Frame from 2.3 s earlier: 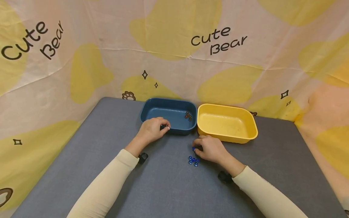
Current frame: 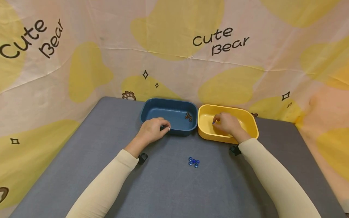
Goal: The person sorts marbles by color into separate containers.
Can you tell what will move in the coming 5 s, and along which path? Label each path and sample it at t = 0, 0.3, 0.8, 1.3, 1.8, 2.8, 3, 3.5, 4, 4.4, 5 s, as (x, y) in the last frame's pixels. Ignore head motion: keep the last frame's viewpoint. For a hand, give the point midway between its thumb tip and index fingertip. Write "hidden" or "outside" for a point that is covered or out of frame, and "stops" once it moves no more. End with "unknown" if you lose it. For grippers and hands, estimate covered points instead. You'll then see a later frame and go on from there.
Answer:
blue glass marble: (198, 162) (198, 162) (198, 162) (198, 162) (198, 162) (198, 162) (198, 162) (198, 161) (198, 161) (198, 160) (202, 152)
right hand: (212, 124) (212, 124) (210, 120) (213, 120) (216, 128) (200, 159) (198, 161) (197, 161) (196, 162) (196, 161) (200, 153)

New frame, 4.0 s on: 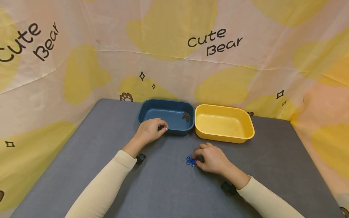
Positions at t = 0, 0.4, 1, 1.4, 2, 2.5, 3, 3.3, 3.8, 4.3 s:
blue glass marble: (195, 160) (195, 160) (199, 151) (203, 141) (209, 130) (209, 124) (207, 123) (206, 123) (205, 123) (200, 124)
right hand: (193, 161) (193, 161) (197, 153) (201, 144) (207, 131) (208, 125) (206, 123) (206, 123) stops

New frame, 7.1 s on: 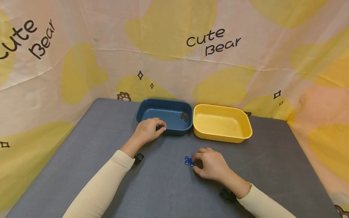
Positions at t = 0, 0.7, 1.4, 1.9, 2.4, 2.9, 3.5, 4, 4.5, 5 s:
light blue glass marble: (192, 165) (191, 165) (193, 161) (201, 146) (208, 130) (213, 122) (211, 125) (208, 125) (206, 125) (197, 120)
right hand: (192, 166) (191, 166) (193, 162) (199, 149) (208, 133) (212, 124) (210, 127) (208, 127) (206, 125) (207, 120)

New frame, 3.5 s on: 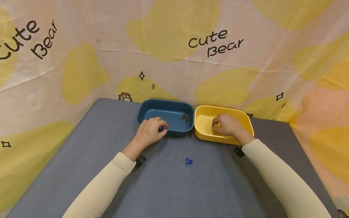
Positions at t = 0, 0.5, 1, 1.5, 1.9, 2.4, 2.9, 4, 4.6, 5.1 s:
light blue glass marble: (213, 127) (210, 127) (208, 127) (199, 123) stops
right hand: (211, 129) (209, 128) (208, 126) (209, 121) (209, 125) (207, 137) (199, 151) (189, 162) (189, 163) (191, 158)

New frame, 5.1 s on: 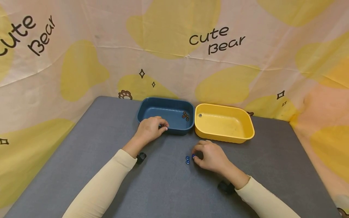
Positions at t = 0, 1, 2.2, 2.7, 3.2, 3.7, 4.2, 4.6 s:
dark blue glass marble: (194, 156) (210, 128) (209, 121) (209, 121) (202, 118) stops
right hand: (191, 157) (209, 129) (208, 123) (208, 122) (208, 119) (210, 120) (210, 123) (209, 129)

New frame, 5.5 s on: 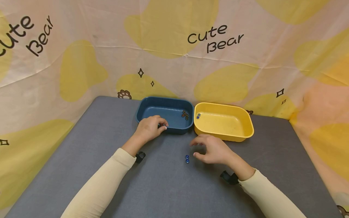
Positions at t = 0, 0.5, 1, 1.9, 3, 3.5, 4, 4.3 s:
blue glass marble: (187, 157) (187, 157) (187, 156) (188, 156) (200, 136) (208, 125) (211, 123) (214, 124)
right hand: (191, 150) (186, 156) (185, 156) (186, 156) (198, 136) (206, 126) (211, 124) (213, 125)

